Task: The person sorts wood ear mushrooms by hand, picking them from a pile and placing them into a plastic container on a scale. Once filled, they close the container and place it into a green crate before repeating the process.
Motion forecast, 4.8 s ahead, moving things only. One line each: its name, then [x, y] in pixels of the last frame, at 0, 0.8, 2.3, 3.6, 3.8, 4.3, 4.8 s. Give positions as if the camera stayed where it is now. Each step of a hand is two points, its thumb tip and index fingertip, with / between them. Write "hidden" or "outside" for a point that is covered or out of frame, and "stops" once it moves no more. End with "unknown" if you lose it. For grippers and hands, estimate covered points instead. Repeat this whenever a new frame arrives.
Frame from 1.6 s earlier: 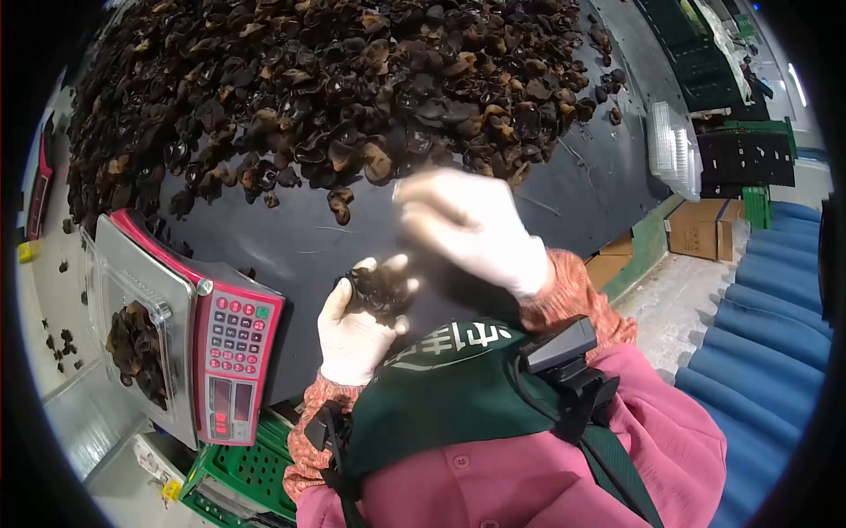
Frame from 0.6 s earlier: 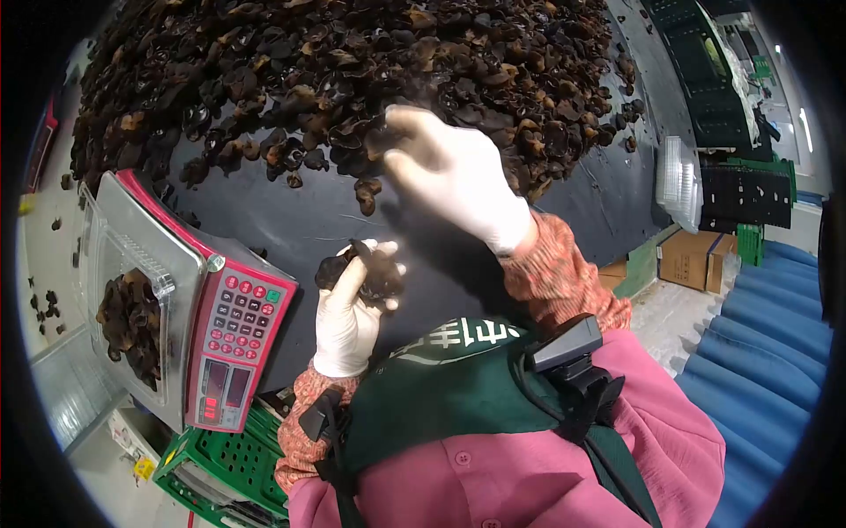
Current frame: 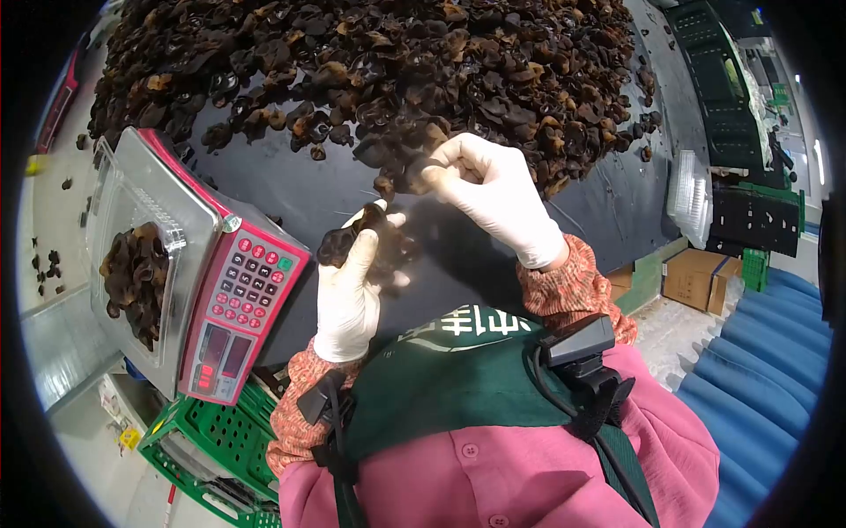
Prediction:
handful of wood ear mushrooms: [364, 246] [392, 281] hidden hidden hidden hidden hidden
small brown wood ear mushroom: hidden hidden hidden [176, 126] [176, 126] [174, 118] [54, 311]
left hand: [365, 228]/[380, 207] [400, 275]/[407, 258] [90, 361]/[75, 344] [122, 389]/[114, 371] [118, 382]/[109, 364] [126, 395]/[117, 378] [127, 403]/[115, 384]
right hand: [428, 174]/[434, 174] [503, 247]/[490, 222] [261, 150]/[240, 141] [236, 101]/[241, 101] [259, 135]/[267, 126] [216, 99]/[226, 108] [127, 268]/[103, 262]

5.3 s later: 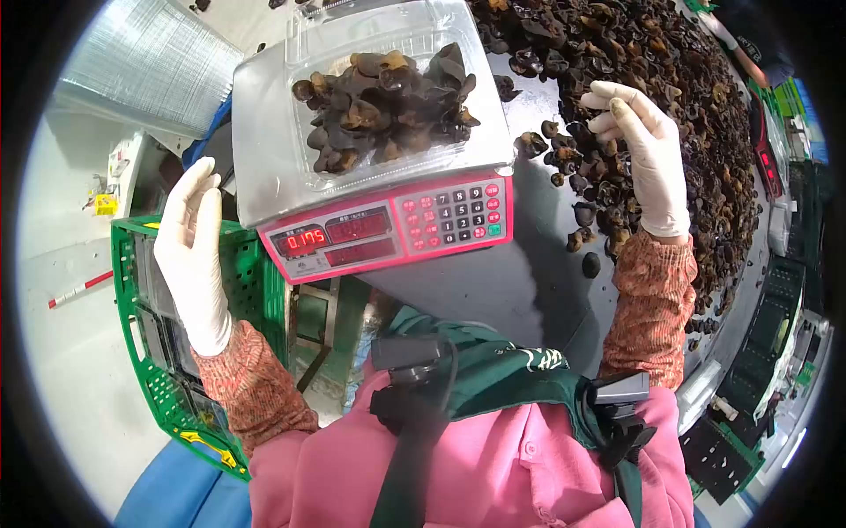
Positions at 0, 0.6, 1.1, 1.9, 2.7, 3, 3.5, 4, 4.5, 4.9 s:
light brown wood ear mushroom: hidden hidden hidden [597, 249] [596, 253] [602, 218] [534, 138] [428, 51] hidden hidden
left hand: [209, 192]/[204, 162] [233, 194]/[253, 193] [210, 175]/[227, 167] [218, 181]/[228, 167] [211, 187]/[220, 171] [214, 190]/[231, 174] [218, 202]/[235, 186] [186, 208]/[206, 195] [282, 197]/[326, 208] [319, 213]/[342, 214]
right hand: [615, 98]/[593, 87] [618, 117]/[608, 105] [643, 266]/[643, 253] [597, 269]/[602, 259] [615, 264]/[607, 257] [626, 227]/[616, 221] [440, 61]/[439, 61] [537, 6]/outside [478, 78]/[488, 67] [492, 114]/[489, 123]

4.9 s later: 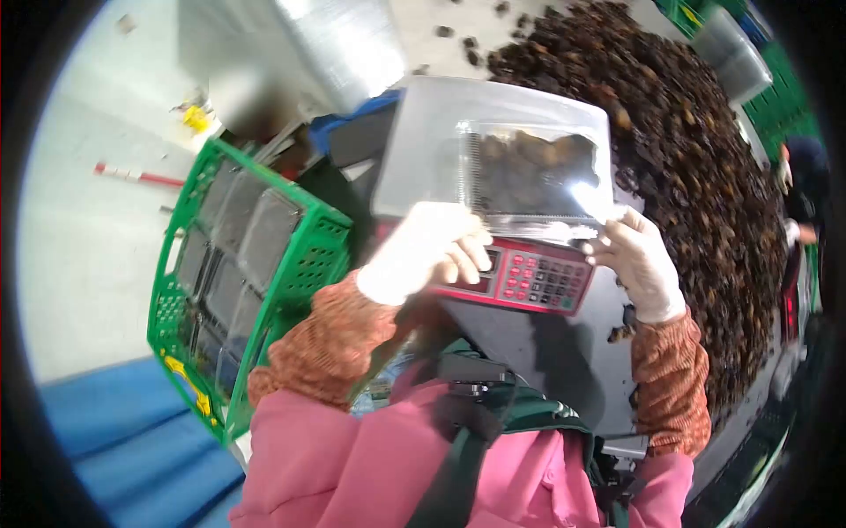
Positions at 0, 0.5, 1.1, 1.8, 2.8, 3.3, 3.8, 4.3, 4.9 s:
clear plastic clamshell container: [531, 178] [341, 160] [247, 312] hidden hidden hidden hidden hidden hidden
clear plastic clamshell container: hidden hidden hidden hidden [560, 170] [543, 162] stops
left hand: [470, 232]/[482, 241] [266, 276]/[292, 284] [222, 331]/[226, 345] outside [529, 206]/[544, 203] [594, 348]/[620, 338] [579, 380]/[618, 342] [607, 387]/[627, 380] [606, 374]/[612, 372]
right hand: [607, 214]/[600, 219] [538, 241]/[522, 181] [604, 272]/[583, 259] [682, 410]/[678, 392] [690, 369]/[703, 359] [642, 328]/[656, 316] [641, 432]/[658, 433] [643, 447]/[659, 443] [603, 452]/[617, 449]

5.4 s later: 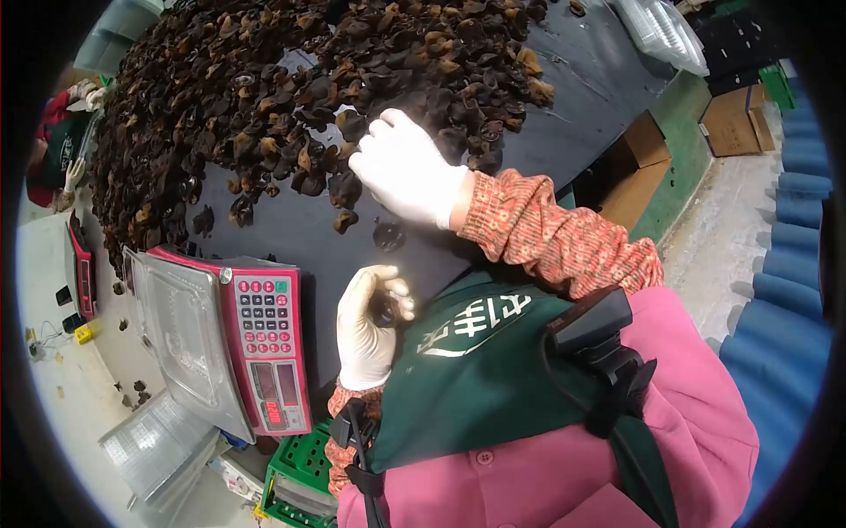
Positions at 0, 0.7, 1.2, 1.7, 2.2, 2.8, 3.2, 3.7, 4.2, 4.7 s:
handful of wood ear mushrooms: [383, 305] [361, 259] [368, 277] [429, 272] [441, 257] [470, 240] [455, 238] [439, 260] stops
dark wood ear mushroom: [483, 161] [483, 161] [483, 161] [483, 161] [483, 161] [515, 170] [594, 181] hidden hidden hidden
left hand: [363, 274]/[391, 274] [382, 243]/[374, 237] [392, 257]/[387, 254] [454, 252]/[443, 228] [441, 217]/[462, 220] [469, 196]/[491, 205] [452, 200]/[480, 202] [434, 219]/[464, 219] [427, 221]/[458, 223] [427, 218]/[459, 221]
right hand: [380, 180]/[375, 168] [591, 186]/[591, 182] [432, 245]/[425, 231] [468, 203]/[434, 223] [576, 175]/[577, 158] [532, 167]/[528, 187] [622, 173]/[625, 175] [578, 166]/[576, 155] [476, 135]/[471, 126] [467, 137]/[468, 127]

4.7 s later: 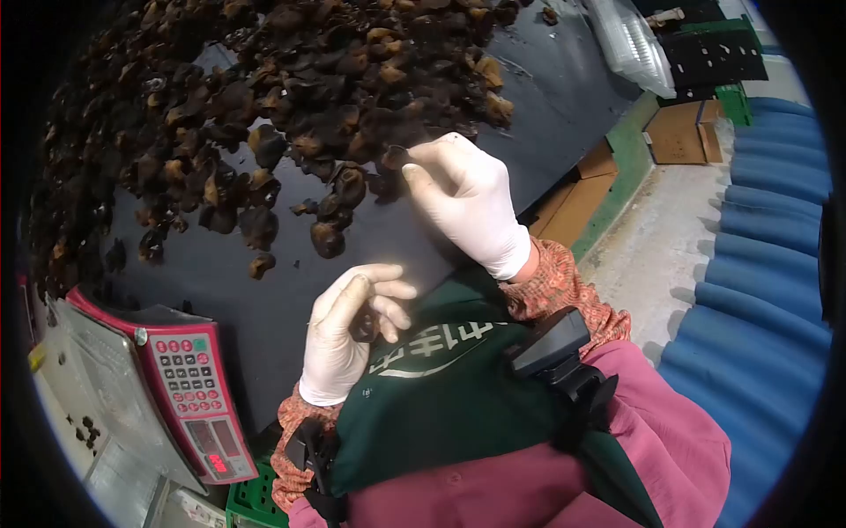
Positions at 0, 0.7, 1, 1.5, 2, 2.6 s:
handful of wood ear mushrooms: [366, 321] [365, 329] [368, 329] [342, 337] [342, 333] [346, 340]
left hand: [356, 271]/[394, 270] [343, 293]/[385, 292] [345, 294]/[389, 291] [321, 300]/[355, 313] [319, 300]/[361, 305] [314, 307]/[356, 308]
right hand: [409, 170]/[411, 157] [392, 207]/[392, 197] [385, 205]/[393, 185] [362, 199]/[358, 174] [349, 239]/[332, 214] [354, 217]/[357, 198]

